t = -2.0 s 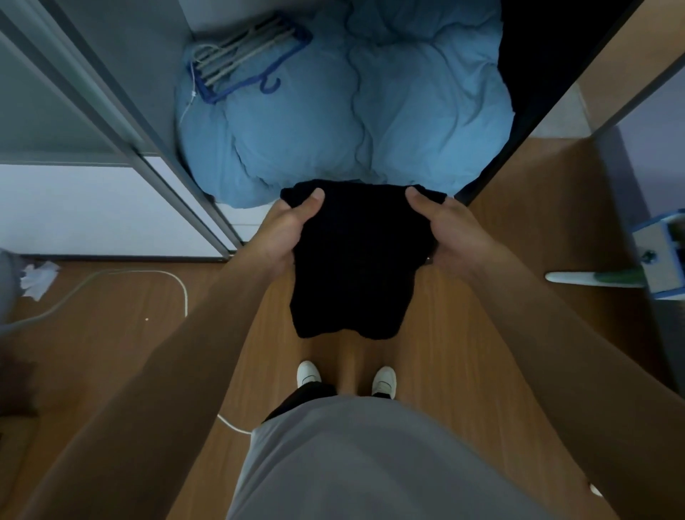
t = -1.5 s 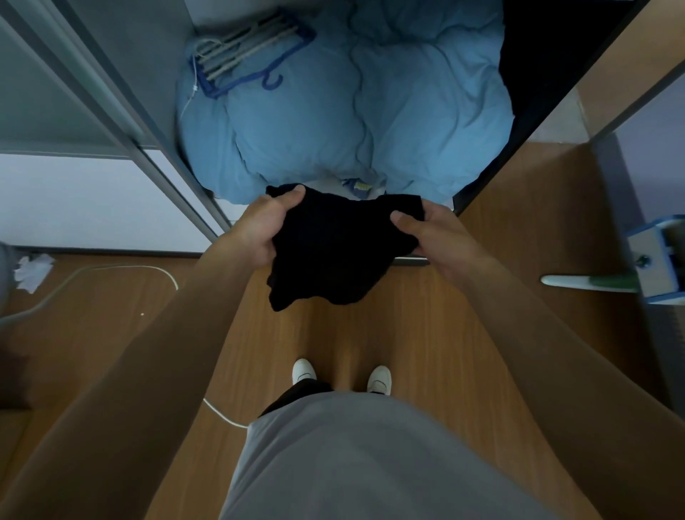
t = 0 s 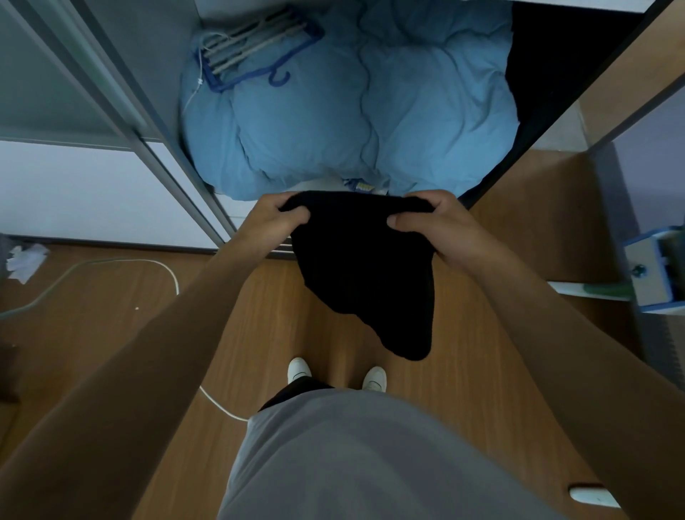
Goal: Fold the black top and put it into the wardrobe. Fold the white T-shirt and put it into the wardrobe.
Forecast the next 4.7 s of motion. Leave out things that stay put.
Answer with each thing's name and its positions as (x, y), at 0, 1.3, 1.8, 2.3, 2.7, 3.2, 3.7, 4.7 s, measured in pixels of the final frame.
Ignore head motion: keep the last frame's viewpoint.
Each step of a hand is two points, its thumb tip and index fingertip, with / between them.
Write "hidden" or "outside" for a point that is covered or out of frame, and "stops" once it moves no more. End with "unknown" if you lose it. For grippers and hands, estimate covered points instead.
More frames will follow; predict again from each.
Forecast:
black top: (369, 263) (329, 253) (273, 211) (255, 60) outside outside outside outside
white T-shirt: hidden hidden outside outside outside outside outside (475, 22)
left hand: (310, 217)/(319, 209) (290, 252)/(299, 233) (223, 203)/(238, 141) (174, 26)/(183, 14) outside outside outside outside
right hand: (385, 222)/(390, 221) (359, 199)/(350, 205) (317, 220)/(329, 176) (339, 26)/(338, 8) outside outside outside outside/(436, 14)

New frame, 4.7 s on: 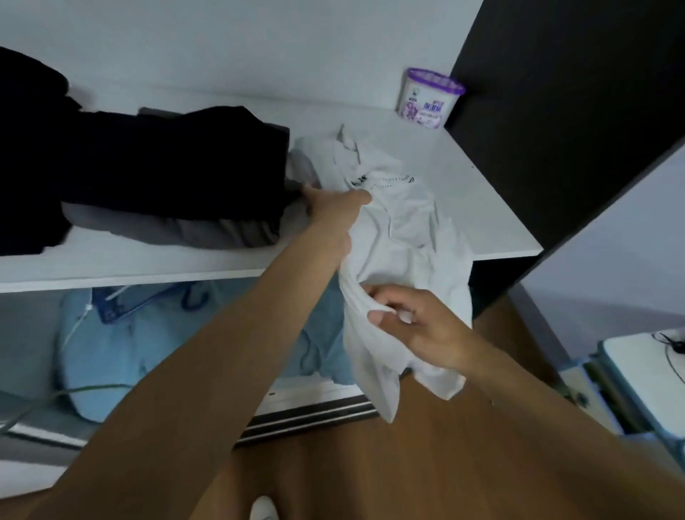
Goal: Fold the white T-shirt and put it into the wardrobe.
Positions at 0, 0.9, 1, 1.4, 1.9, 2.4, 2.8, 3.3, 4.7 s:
white T-shirt: (396, 252) (423, 395) (428, 406) (426, 411) (355, 420) (328, 491) (291, 513) outside outside
left hand: (366, 198)/(325, 186) (500, 469)/(456, 392) (526, 441)/(486, 387) (408, 437)/(429, 433) (387, 509)/(372, 489) outside outside outside outside
right hand: (371, 313)/(378, 322) (512, 381)/(507, 373) (523, 389)/(504, 377) (542, 375)/(517, 363) (465, 454)/(435, 413) outside outside/(386, 492) outside outside

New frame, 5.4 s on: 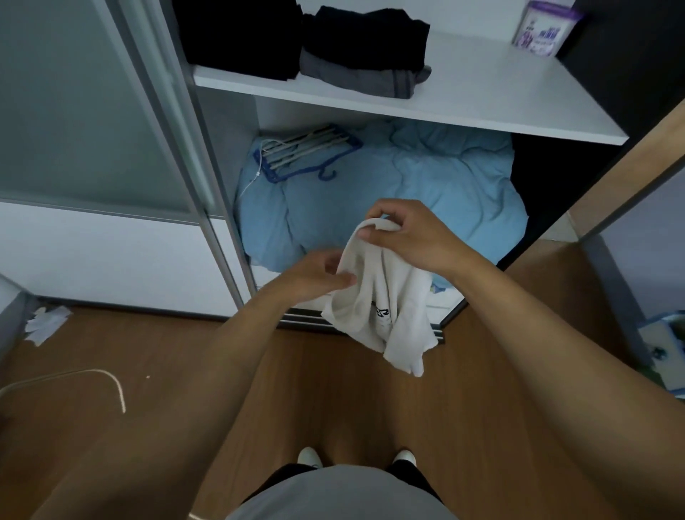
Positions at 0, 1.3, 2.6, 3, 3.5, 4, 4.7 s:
white T-shirt: (383, 295) (344, 295) (366, 290) (354, 305) (344, 332) (344, 332) (369, 313)
left hand: (356, 278)/(358, 268) (295, 232)/(280, 247) (294, 210)/(290, 220) (344, 249)/(337, 272) (365, 285)/(370, 269) (352, 286)/(352, 277) (342, 314)/(345, 309)
right hand: (359, 232)/(363, 233) (408, 242)/(415, 256) (432, 242)/(439, 262) (379, 272)/(377, 275) (369, 288)/(360, 279) (371, 278)/(378, 289) (364, 256)/(374, 252)

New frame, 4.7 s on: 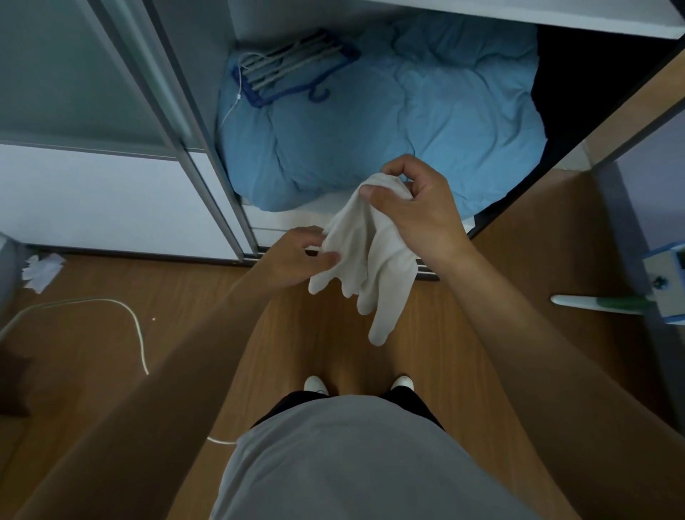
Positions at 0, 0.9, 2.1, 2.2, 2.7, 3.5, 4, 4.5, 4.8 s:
white T-shirt: (369, 252) (343, 274) (366, 273) (362, 262) (336, 277) (404, 279) (452, 285) (510, 266) (508, 270)
left hand: (339, 253)/(342, 248) (267, 228)/(283, 218) (352, 260)/(349, 263) (345, 244)/(344, 252) (318, 213)/(322, 227) (370, 236)/(376, 243) (431, 235)/(433, 245) (481, 232)/(479, 237) (503, 213)/(496, 224)
right hand: (363, 185)/(375, 180) (389, 248)/(365, 241) (375, 198)/(372, 198) (416, 159)/(396, 172) (401, 249)/(390, 255) (473, 240)/(465, 241) (489, 265)/(482, 248) (550, 220)/(532, 226) (564, 230)/(553, 219)

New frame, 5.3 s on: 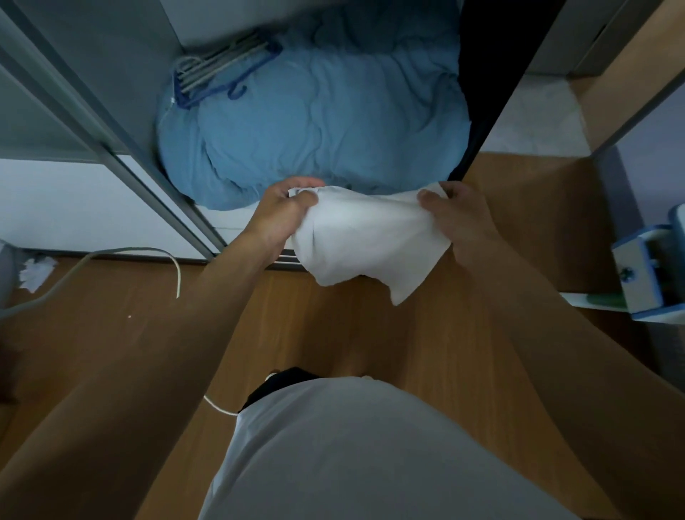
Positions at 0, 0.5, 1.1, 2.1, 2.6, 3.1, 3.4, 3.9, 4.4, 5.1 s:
white T-shirt: (366, 236) (340, 255) (374, 247) (250, 277) (145, 231) (59, 81) outside outside outside outside
left hand: (313, 198)/(326, 185) (323, 182)/(323, 196) (310, 209)/(320, 203) (213, 223)/(221, 234) (123, 232)/(114, 191) (8, 55)/(0, 61) outside outside outside outside
right hand: (420, 187)/(427, 181) (391, 220)/(397, 214) (404, 211)/(406, 200) (297, 245)/(299, 248) (183, 184)/(186, 165) (145, 26)/(161, 42) outside outside outside outside

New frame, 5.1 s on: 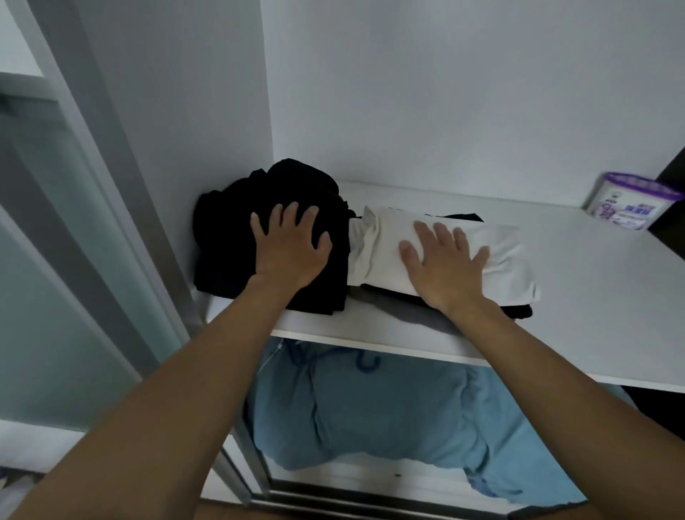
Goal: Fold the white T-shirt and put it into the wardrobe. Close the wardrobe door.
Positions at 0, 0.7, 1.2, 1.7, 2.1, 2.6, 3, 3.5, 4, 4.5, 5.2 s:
black top: (412, 299) (410, 218) (407, 215) (433, 220) (433, 220) (433, 220) (433, 220) hidden hidden hidden hidden
white T-shirt: (439, 257) (430, 189) (427, 184) (430, 187) (430, 187) (430, 187) (430, 187) hidden hidden hidden hidden
folded gray garment: (409, 312) (409, 230) (405, 226) (432, 235) (432, 235) (432, 235) (432, 235) hidden hidden hidden hidden
pile of black clothes: (270, 236) (300, 190) (301, 189) (308, 191) (308, 191) (308, 191) (308, 191) hidden hidden hidden hidden
sliding wardrobe door with frosted glass: (96, 236) (96, 236) (96, 236) (96, 236) (96, 236) (138, 263) (205, 299) (362, 334) (501, 346) (607, 364) (679, 376)
left hand: (322, 234)/(311, 207) (346, 188)/(327, 170) (345, 186)/(327, 168) (328, 258)/(323, 231) (164, 362)/(165, 343) (190, 348)/(189, 334) (292, 376)/(293, 354) (466, 411)/(500, 359) (594, 353)/outside outside outside
right hand: (408, 244)/(420, 223) (406, 181)/(417, 175) (401, 180)/(412, 171) (394, 215)/(384, 214) (183, 276)/(185, 240) (155, 280)/(181, 269) (281, 293)/(300, 275) (544, 324)/(537, 311) outside outside outside

